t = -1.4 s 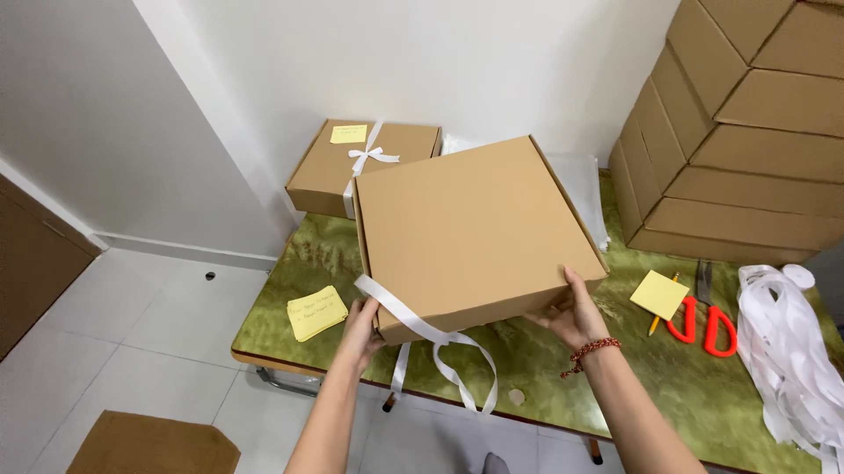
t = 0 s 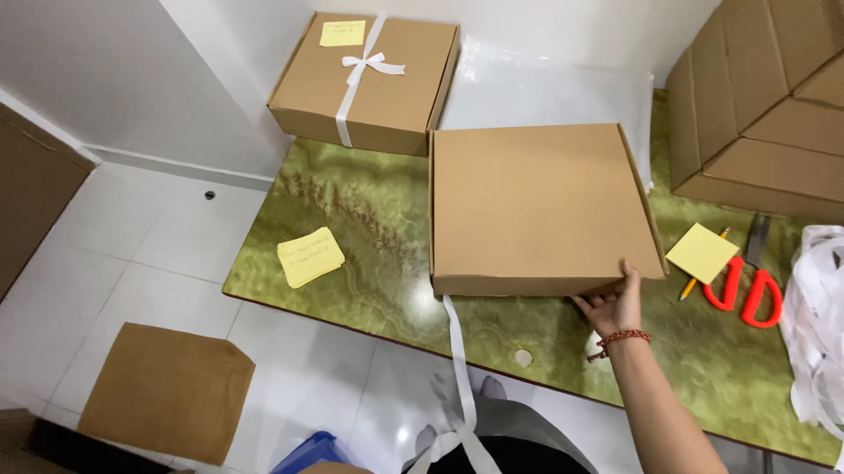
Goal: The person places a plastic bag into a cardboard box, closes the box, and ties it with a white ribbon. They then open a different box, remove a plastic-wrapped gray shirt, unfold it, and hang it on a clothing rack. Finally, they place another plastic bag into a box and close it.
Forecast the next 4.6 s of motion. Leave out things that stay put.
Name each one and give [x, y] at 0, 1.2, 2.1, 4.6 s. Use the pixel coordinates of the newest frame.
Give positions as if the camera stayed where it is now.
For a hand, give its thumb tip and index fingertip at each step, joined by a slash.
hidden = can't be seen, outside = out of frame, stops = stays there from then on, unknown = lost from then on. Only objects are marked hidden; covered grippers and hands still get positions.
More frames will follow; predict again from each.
brown cardboard mailer box: [538, 208] [549, 213] [528, 151] [528, 151]
long white ribbon: hidden [403, 271] [401, 258] [198, 458]
right hand: [619, 258]/[601, 269] [693, 183]/[675, 178] [414, 163]/[412, 189] [230, 269]/[227, 236]

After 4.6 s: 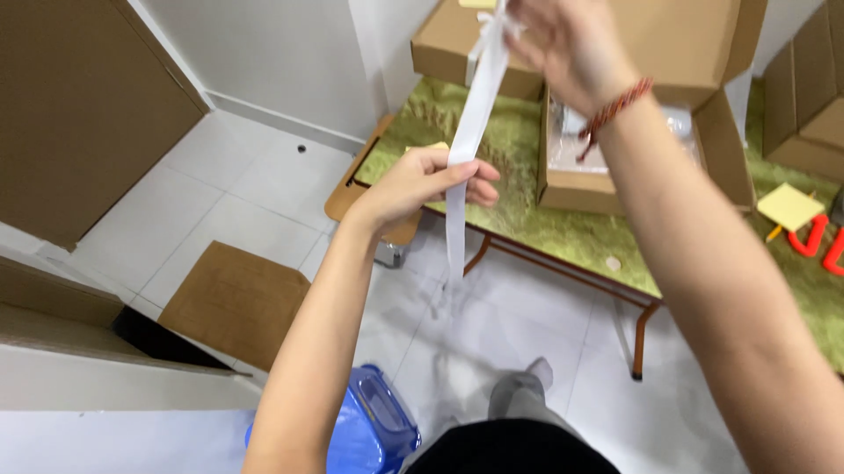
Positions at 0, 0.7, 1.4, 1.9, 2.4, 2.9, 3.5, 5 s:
long white ribbon: [467, 138] [416, 126] [453, 139] [507, 141] [707, 208] outside outside hidden
left hand: [476, 163]/[495, 173] outside [345, 166]/[352, 169] [455, 146]/[464, 116] [685, 259]/[695, 269] outside outside/[821, 245] outside
right hand: [530, 3]/outside [447, 187]/[414, 197] [467, 136]/[455, 157] [510, 79]/[485, 81] [813, 101]/[793, 84] outside outside [640, 188]/[664, 160]

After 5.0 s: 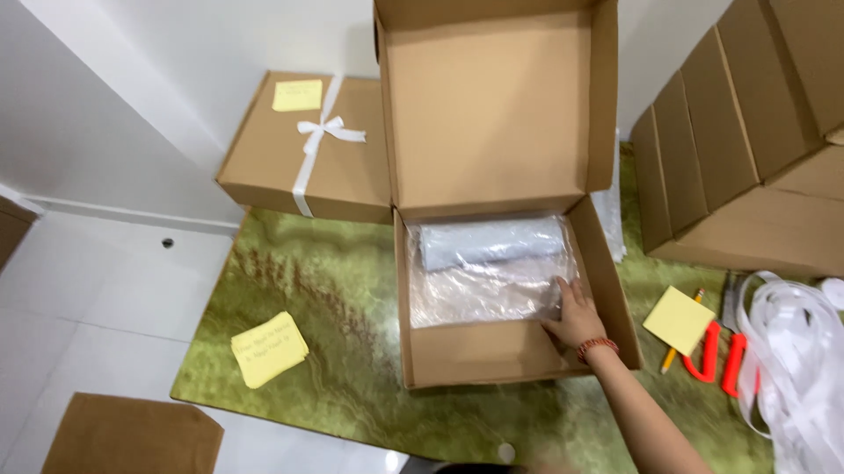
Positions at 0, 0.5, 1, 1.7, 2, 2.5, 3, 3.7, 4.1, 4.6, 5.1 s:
clear plastic zip bag: [488, 274] [488, 274] [488, 274] [495, 264] [502, 245] [507, 237] [517, 307] [506, 362] [511, 356] [506, 382] [555, 373]
right hand: [538, 321]/[558, 277] [537, 323]/[556, 277] [541, 324]/[558, 277] [579, 269]/[589, 236] [596, 225]/[611, 199] [628, 207]/[637, 161] [628, 244]/[633, 193] [616, 368]/[599, 342] [620, 354]/[622, 321] [603, 411]/[585, 380] [712, 360]/[706, 331]

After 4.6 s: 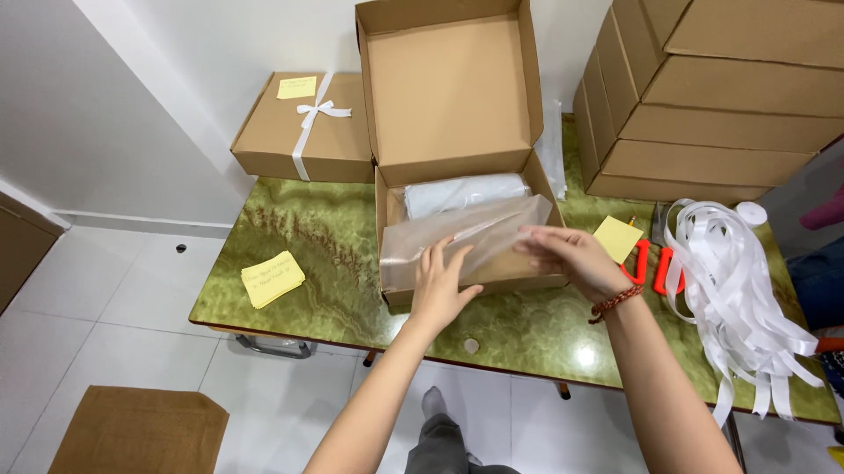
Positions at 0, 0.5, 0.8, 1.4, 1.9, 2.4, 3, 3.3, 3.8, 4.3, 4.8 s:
clear plastic zip bag: [464, 237] [494, 214] [497, 212] [514, 223] [480, 231] [493, 232] [501, 242] [504, 244] [521, 240] [501, 261] [498, 277]
left hand: [477, 288]/[468, 250] [407, 263]/[413, 247] [411, 252]/[406, 248] [421, 258]/[418, 233] [395, 262]/[390, 251] [414, 278]/[410, 251] [470, 279]/[486, 276] [486, 282]/[476, 278] [445, 266]/[465, 215] [455, 291]/[482, 238] [391, 223]/[407, 212]
right hand: [532, 240]/[521, 229] [604, 193]/[600, 177] [532, 217]/[578, 168] [427, 260]/[421, 244] [524, 235]/[518, 226] [626, 219]/[626, 216] [633, 227]/[634, 218] [638, 227]/[636, 221] [510, 278]/[502, 270] [464, 258]/[472, 241] [462, 218]/[467, 223]

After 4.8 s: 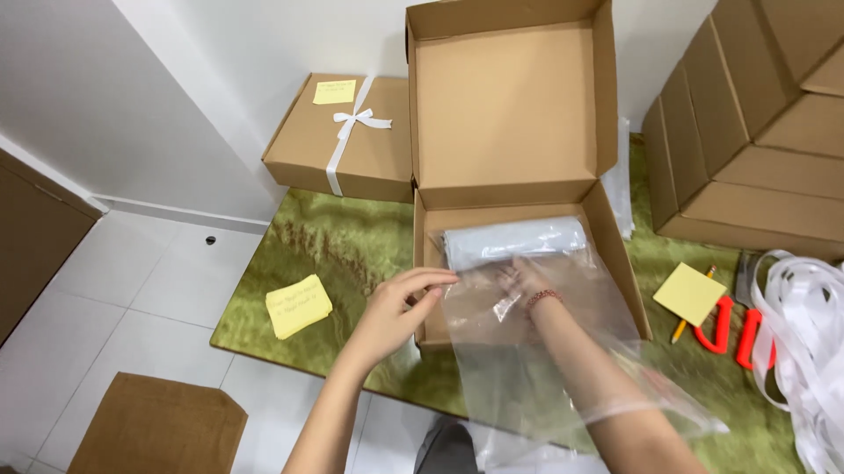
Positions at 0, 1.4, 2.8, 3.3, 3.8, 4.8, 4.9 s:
clear plastic zip bag: [547, 336] [534, 292] [461, 275] [471, 286] stops
gray shirt: [514, 241] [496, 213] [759, 348] [790, 430] outside outside outside
left hand: [437, 293]/[458, 281] [361, 208]/[358, 212] [441, 302]/[401, 271] unknown
right hand: [508, 257]/[512, 260] [497, 210]/[492, 220] [771, 362]/[782, 335] outside/[814, 427] outside outside outside

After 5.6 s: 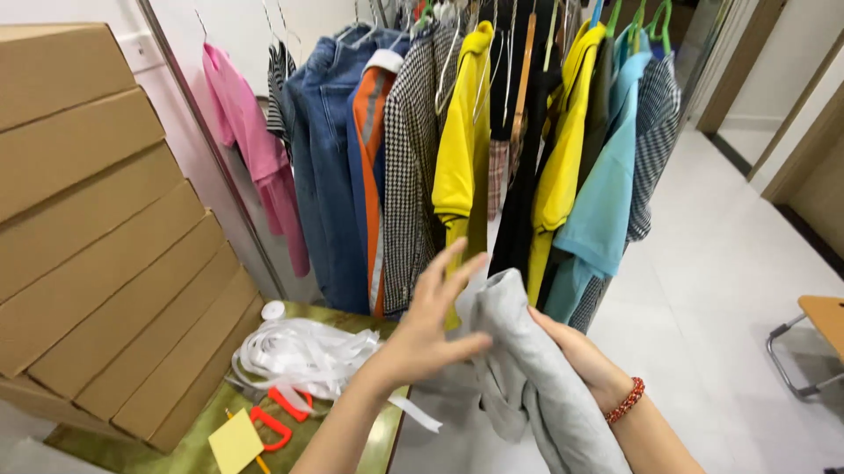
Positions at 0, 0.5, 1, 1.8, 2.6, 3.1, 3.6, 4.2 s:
gray shirt: [541, 375] [565, 279] [606, 317] [621, 303] [580, 329] [560, 353] [557, 366] [593, 351]
left hand: [489, 340]/[486, 260] [506, 216]/[485, 233] [452, 191]/[494, 167] [565, 286]/[568, 238] [540, 307]/[550, 261] [532, 295]/[546, 265] [500, 278]/[525, 291] [568, 311]/[589, 272]
right hand: [527, 308]/[496, 317] [687, 258]/[648, 218] [690, 212]/[689, 189] outside unknown

